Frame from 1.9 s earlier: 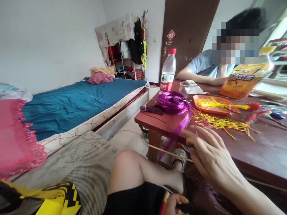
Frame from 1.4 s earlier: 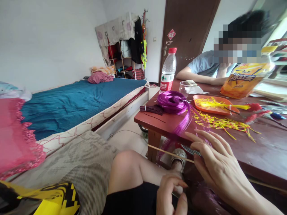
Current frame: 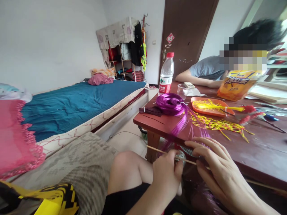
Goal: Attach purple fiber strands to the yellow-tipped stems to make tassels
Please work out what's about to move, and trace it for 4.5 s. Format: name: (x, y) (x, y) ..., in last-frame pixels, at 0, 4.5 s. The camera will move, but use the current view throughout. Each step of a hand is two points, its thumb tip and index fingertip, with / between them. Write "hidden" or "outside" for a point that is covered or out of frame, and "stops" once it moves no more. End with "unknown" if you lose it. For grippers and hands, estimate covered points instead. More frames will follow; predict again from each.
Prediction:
left hand: (179, 160)/(181, 154) outside
right hand: (200, 162)/(192, 159) outside

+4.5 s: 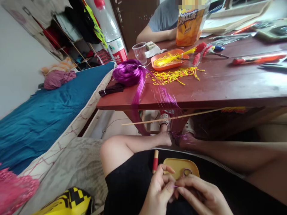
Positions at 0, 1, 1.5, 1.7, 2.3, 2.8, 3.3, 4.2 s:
left hand: (176, 179)/(173, 175) (172, 178)/(173, 191) (172, 177)/(173, 190) (172, 178)/(173, 191) (172, 182)/(175, 191) (172, 179)/(173, 192) stops
right hand: (179, 190)/(176, 194) (178, 187)/(176, 190) (178, 185)/(175, 190) (177, 186)/(176, 191) (177, 184)/(177, 192) (177, 185)/(177, 193) stops

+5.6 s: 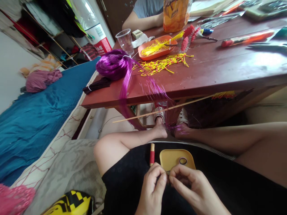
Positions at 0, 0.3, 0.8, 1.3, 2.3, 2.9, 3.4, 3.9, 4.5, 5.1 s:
left hand: (166, 172)/(167, 184) (166, 172)/(167, 184) (166, 173)/(167, 186) (166, 172)/(166, 185) (165, 172)/(166, 185) (167, 172)/(166, 185) (166, 171)/(168, 183) (165, 170)/(167, 181) (157, 165)/(158, 179) (150, 167)/(152, 179)
right hand: (168, 175)/(172, 186) (169, 175)/(172, 186) (168, 176)/(172, 185) (168, 176)/(172, 184) (168, 177)/(173, 185) (167, 177)/(172, 184) (170, 177)/(170, 186) (168, 177)/(169, 185) (175, 168)/(175, 175) (175, 175)/(171, 179)

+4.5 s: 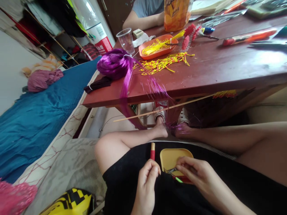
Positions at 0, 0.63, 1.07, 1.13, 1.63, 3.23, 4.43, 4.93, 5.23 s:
small purple fiber piece on a thin stem: (167, 172) (164, 175) (171, 185) (171, 185) (172, 187) (173, 190) hidden (166, 175) (166, 175)
left hand: (157, 164)/(158, 177) (150, 166)/(152, 177) (152, 169)/(155, 181) (153, 170)/(156, 181) (153, 171)/(155, 182) (157, 176)/(158, 189) (167, 178)/(168, 193) (158, 169)/(160, 183) (159, 170)/(161, 184)
right hand: (175, 167)/(175, 174) (175, 174)/(171, 178) (181, 189)/(171, 185) (182, 187)/(172, 187) (180, 188)/(173, 190) (177, 185)/(175, 197) (171, 178)/(172, 190) (173, 178)/(170, 181) (172, 178)/(169, 182)

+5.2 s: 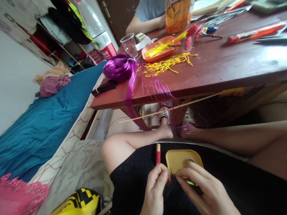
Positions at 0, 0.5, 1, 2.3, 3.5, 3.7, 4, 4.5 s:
small purple fiber piece on a thin stem: (174, 175) (173, 174) (173, 174) (175, 180) (177, 182) (176, 181) (177, 181) hidden
left hand: (166, 169)/(168, 183) (168, 170)/(170, 184) (169, 169)/(172, 183) (171, 178)/(175, 186) (173, 181)/(175, 188) (172, 181)/(175, 188) (172, 180)/(174, 187) (166, 176)/(170, 182)
right hand: (180, 178)/(177, 182) (180, 178)/(177, 182) (180, 176)/(178, 181) (183, 182)/(183, 184) (182, 181)/(180, 186) (182, 181)/(178, 184) (183, 182)/(181, 187) (193, 167)/(191, 171)

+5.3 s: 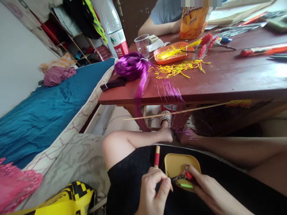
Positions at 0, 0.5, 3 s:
red lighter: (188, 176) hidden (176, 173)
left hand: (169, 178)/(170, 194) (173, 185)/(170, 207) unknown

